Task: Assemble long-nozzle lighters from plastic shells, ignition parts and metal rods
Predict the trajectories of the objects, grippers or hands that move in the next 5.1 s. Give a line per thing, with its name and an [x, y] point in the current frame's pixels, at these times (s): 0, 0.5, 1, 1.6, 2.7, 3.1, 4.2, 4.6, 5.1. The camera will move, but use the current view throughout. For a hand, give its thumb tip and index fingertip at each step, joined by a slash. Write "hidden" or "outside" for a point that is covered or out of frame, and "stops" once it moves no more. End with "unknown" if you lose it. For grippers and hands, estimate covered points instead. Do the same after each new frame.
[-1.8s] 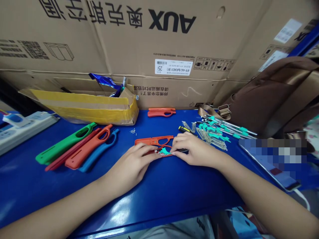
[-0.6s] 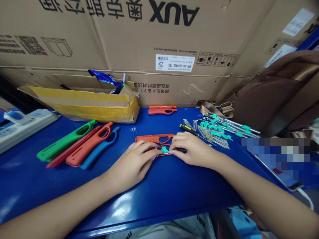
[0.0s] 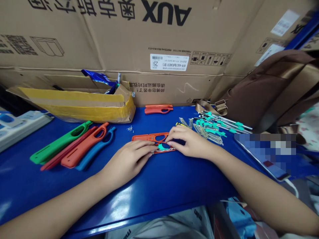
orange lighter body with teal trigger and metal rod: [159, 149] [157, 149] [157, 149] [155, 150] [155, 150] [156, 150] [155, 149] [155, 148] [154, 144]
orange lighter cover half: [151, 137] [154, 133] [154, 133] [154, 146] [154, 148] [155, 148] [155, 147] [156, 146] [154, 144]
left hand: [151, 154]/[159, 149] [145, 143]/[147, 137] [141, 140]/[147, 130] [145, 154]/[150, 145] [142, 155]/[147, 147] [144, 157]/[147, 147] [149, 152]/[149, 149] [150, 152]/[150, 151] [151, 143]/[143, 155]
right hand: [169, 143]/[166, 144] [171, 139]/[170, 139] [171, 131]/[168, 130] [164, 150]/[160, 141] [162, 155]/[159, 143] [167, 155]/[160, 142] [164, 151]/[160, 148] [166, 149]/[164, 149] [167, 149]/[163, 135]

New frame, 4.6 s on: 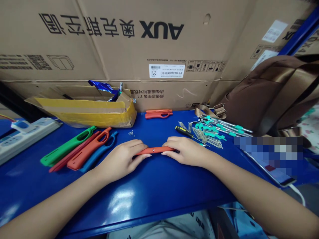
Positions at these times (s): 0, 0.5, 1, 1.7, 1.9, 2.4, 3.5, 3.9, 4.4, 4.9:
orange lighter body with teal trigger and metal rod: [155, 151] [153, 148] [153, 161] [154, 162] [150, 154] [154, 158] [149, 154] [148, 157] [149, 159] [150, 154]
orange lighter cover half: [155, 149] [153, 147] [153, 159] [154, 161] [150, 153] [154, 156] [149, 154] [148, 157] [149, 159] [150, 153]
left hand: [149, 155]/[149, 155] [149, 146]/[142, 159] [153, 168]/[159, 161] [154, 169]/[155, 165] [147, 161]/[147, 160] [151, 164]/[152, 160] [151, 162]/[139, 166] [154, 165]/[140, 170] [150, 164]/[148, 165] [147, 157]/[151, 150]
right hand: [164, 153]/[163, 152] [165, 153]/[161, 139] [160, 164]/[156, 159] [159, 168]/[161, 164] [163, 160]/[171, 159] [162, 160]/[168, 159] [166, 152]/[165, 151] [169, 155]/[170, 156] [169, 156]/[170, 157] [167, 154]/[169, 156]

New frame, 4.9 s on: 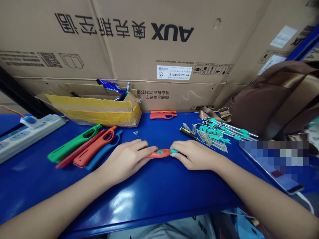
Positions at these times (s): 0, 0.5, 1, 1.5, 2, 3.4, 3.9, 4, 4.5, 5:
orange lighter body with teal trigger and metal rod: [156, 154] [157, 149] [158, 149] [161, 147] [163, 149] [172, 157] [176, 157] stops
orange lighter cover half: [156, 153] [157, 149] [158, 149] [161, 146] [163, 148] [172, 157] [176, 156] stops
black and yellow screwdriver: [188, 134] [188, 134] [188, 134] [188, 134] [188, 134] [171, 121] [180, 129] [179, 130] [177, 132] [178, 133]
left hand: [152, 157]/[156, 150] [150, 154]/[149, 151] [152, 153]/[154, 151] [151, 142]/[152, 142] [154, 150]/[157, 145] [155, 163]/[161, 155] [159, 154]/[161, 147] [159, 155]/[161, 151] [158, 154]/[158, 157] [159, 155]/[158, 159]
right hand: [172, 155]/[174, 157] [173, 151]/[175, 152] [176, 150]/[180, 153] [179, 146]/[189, 153] [183, 135]/[183, 132] [175, 112]/[176, 114] [186, 114]/[184, 123] [185, 115]/[183, 123] [182, 122]/[183, 125] [183, 122]/[184, 124]

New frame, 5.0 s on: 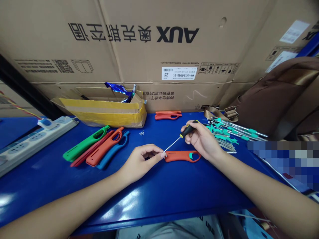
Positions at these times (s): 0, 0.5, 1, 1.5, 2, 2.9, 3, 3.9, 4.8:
black and yellow screwdriver: [185, 133] [187, 134] [191, 133] [187, 139] [186, 140] [186, 141] [185, 141] [173, 142] [178, 144]
left hand: [166, 155]/[165, 159] [168, 159]/[167, 162] [169, 163]/[173, 152] [174, 172]/[175, 158] stops
right hand: [189, 122]/[190, 124] [191, 126]/[188, 127] [192, 122]/[191, 125] [188, 128]/[187, 131] [184, 130]/[184, 133] [184, 134]/[184, 135] [182, 134]/[183, 136] [174, 145]/[165, 129] [179, 143]/[171, 134]

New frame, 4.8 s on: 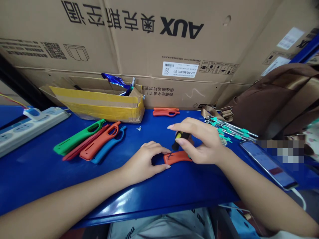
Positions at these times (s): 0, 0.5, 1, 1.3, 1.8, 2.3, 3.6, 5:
right hand: [179, 139]/[172, 129] [177, 134]/[178, 125] [185, 141]/[169, 130] [183, 142]/[172, 131] [181, 143]/[169, 131] [180, 138]/[172, 123] [181, 141]/[172, 129] [179, 146]/[166, 134]

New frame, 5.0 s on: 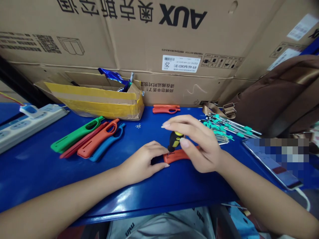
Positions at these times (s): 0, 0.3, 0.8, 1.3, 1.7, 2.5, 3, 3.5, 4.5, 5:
orange lighter body with teal trigger and metal rod: [179, 155] [180, 156] [180, 155] [180, 156] [179, 155] [176, 154] [171, 161] [140, 121] [168, 109] [166, 109]
orange lighter cover half: [179, 155] [180, 155] [180, 155] [180, 155] [179, 155] [176, 154] [171, 160] [140, 121] [168, 109] [166, 109]
black and yellow screwdriver: [174, 140] [178, 141] [174, 139] [176, 138] [176, 139] [194, 120] [175, 111] [175, 114] [190, 134] [197, 131]
red-orange lighter shell: [165, 111] [165, 111] [165, 111] [165, 111] [165, 111] [165, 111] [163, 110] [164, 115] [172, 122] [173, 124]
orange lighter shell: [166, 106] [166, 106] [166, 106] [166, 106] [166, 106] [166, 106] [163, 106] [165, 111] [172, 116] [172, 116]
left hand: [171, 165]/[175, 157] [170, 166]/[174, 159] [170, 166]/[175, 156] [170, 167]/[174, 156] [170, 165]/[174, 157] [158, 166]/[170, 151] [157, 167]/[166, 157] [134, 131]/[138, 123] [167, 111]/[166, 105] [165, 127]/[168, 123]
right hand: [178, 144]/[164, 132] [173, 144]/[169, 135] [177, 141]/[162, 128] [177, 140]/[168, 128] [171, 150]/[164, 129] [197, 108]/[191, 101] [169, 115]/[169, 108] [170, 117]/[167, 109] [186, 134]/[186, 132] [193, 127]/[194, 128]

